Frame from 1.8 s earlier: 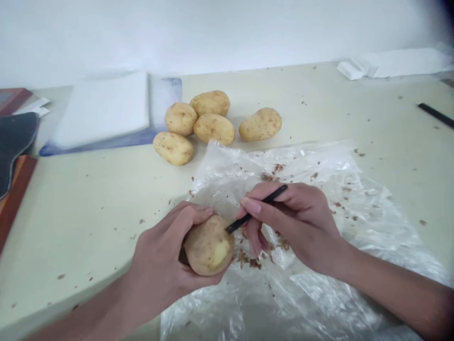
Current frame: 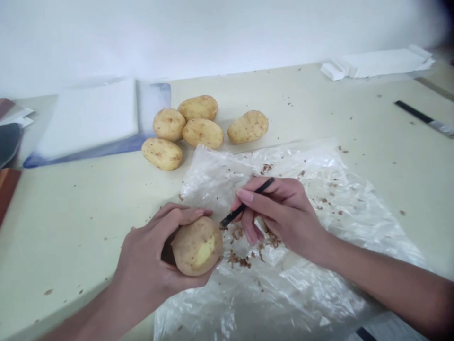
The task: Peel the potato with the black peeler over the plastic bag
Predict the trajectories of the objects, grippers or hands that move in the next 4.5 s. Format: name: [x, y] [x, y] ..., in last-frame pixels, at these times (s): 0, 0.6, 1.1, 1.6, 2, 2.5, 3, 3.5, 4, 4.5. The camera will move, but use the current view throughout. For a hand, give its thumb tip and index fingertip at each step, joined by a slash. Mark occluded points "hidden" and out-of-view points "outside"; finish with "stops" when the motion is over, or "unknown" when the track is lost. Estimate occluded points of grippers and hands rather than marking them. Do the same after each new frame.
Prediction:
thin black peeler: [247, 202] [240, 219] [249, 202] [243, 216] [244, 205] [250, 198] [243, 227] [245, 233] [248, 211] [248, 211]
right hand: [237, 196]/[230, 215] [232, 220]/[225, 232] [238, 205]/[231, 221] [231, 213]/[225, 226] [232, 205]/[226, 218] [238, 197]/[232, 215] [230, 227]/[220, 239] [231, 235]/[221, 244] [234, 216]/[231, 229] [235, 212]/[232, 225]

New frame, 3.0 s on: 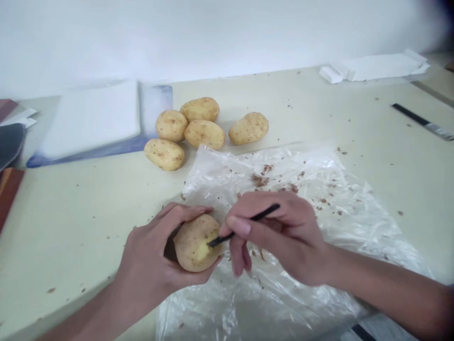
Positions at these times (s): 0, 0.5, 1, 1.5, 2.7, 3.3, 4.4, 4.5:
thin black peeler: [244, 225] [246, 231] [249, 209] [249, 209] [251, 199] [248, 218] [244, 209] [248, 201]
right hand: [232, 225]/[222, 237] [233, 232]/[223, 242] [236, 214]/[233, 227] [236, 211]/[233, 224] [242, 201]/[237, 214] [235, 214]/[229, 232] [235, 210]/[231, 226] [237, 199]/[235, 214]

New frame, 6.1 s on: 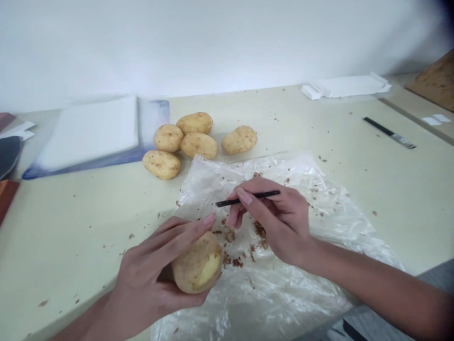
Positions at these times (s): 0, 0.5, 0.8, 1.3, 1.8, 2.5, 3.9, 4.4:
partly peeled round potato: [197, 262] [194, 249] [194, 248] [194, 247] [190, 250] [190, 250] [193, 254] [193, 253]
thin black peeler: [248, 198] [255, 188] [254, 187] [235, 212] [234, 203] [226, 219] [232, 208] [233, 212]
left hand: [208, 269]/[209, 218] [209, 256]/[200, 201] [210, 257]/[200, 203] [214, 263]/[203, 218] [205, 258]/[196, 222] [208, 261]/[197, 222] [211, 268]/[205, 222] [210, 265]/[206, 224]
right hand: [242, 201]/[228, 202] [247, 180]/[239, 190] [247, 179]/[239, 193] [228, 209]/[220, 222] [227, 205]/[219, 214] [220, 222]/[215, 232] [221, 213]/[218, 225] [220, 220]/[219, 231]

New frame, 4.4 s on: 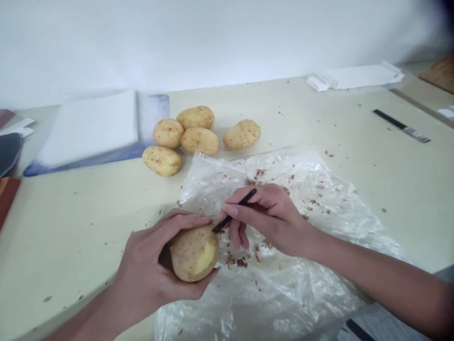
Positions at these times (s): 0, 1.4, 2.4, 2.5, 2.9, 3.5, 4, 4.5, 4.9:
thin black peeler: [235, 210] [233, 216] [244, 214] [242, 227] [241, 214] [231, 228] [230, 227] [235, 213] [235, 217]
left hand: [212, 264]/[208, 222] [212, 261]/[206, 219] [213, 257]/[208, 212] [213, 257]/[209, 213] [213, 257]/[212, 215] [212, 254]/[213, 216] [215, 258]/[210, 219] [217, 262]/[211, 217] [215, 266]/[206, 207]
right hand: [222, 219]/[221, 229] [224, 219]/[219, 230] [234, 222]/[222, 226] [234, 232]/[218, 236] [231, 221]/[223, 230] [223, 231]/[219, 243] [222, 232]/[220, 242] [225, 222]/[222, 231] [227, 229]/[220, 233]

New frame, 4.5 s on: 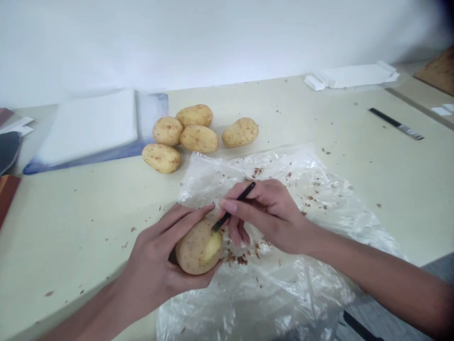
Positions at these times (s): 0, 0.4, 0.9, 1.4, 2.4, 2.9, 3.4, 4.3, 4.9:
partly peeled round potato: [199, 246] [199, 247] [202, 246] [196, 244] hidden hidden [245, 276] [211, 281] [189, 296]
thin black peeler: [234, 207] [234, 210] [247, 189] [248, 214] hidden [400, 141] [357, 164] [349, 152] [342, 160]
left hand: [216, 255]/[211, 212] [214, 259]/[206, 202] [215, 264]/[206, 219] [210, 261]/[206, 214] [314, 228]/[308, 211] [344, 251]/[321, 222] [279, 308]/[304, 259] [255, 294]/[191, 222] [209, 318]/[194, 235]
right hand: [224, 214]/[222, 224] [227, 221]/[219, 226] [241, 183]/[230, 201] [242, 224]/[226, 226] unknown

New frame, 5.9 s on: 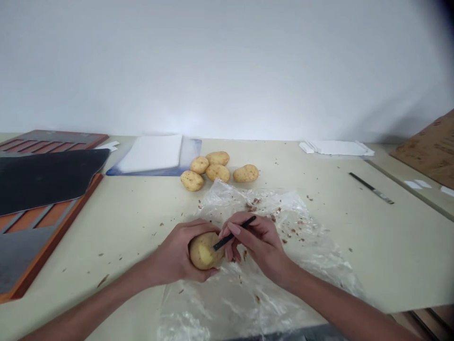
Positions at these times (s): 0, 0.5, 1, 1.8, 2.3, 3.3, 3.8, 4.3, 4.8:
thin black peeler: [235, 232] [232, 234] [234, 231] [238, 223] [232, 231] [240, 219] [241, 219] [233, 230] [238, 215]
left hand: [218, 269]/[224, 233] [219, 259]/[222, 227] [217, 265]/[221, 225] [216, 258]/[220, 225] [214, 259]/[219, 224] [214, 258]/[220, 225] [214, 258]/[219, 224] [214, 260]/[219, 223] [212, 263]/[218, 223]
right hand: [232, 226]/[226, 238] [228, 237]/[220, 237] [230, 232]/[223, 234] [235, 225]/[227, 223] [229, 231]/[226, 231] [235, 223]/[230, 222] [238, 224]/[230, 223] [230, 227]/[226, 229] [234, 217]/[228, 220]

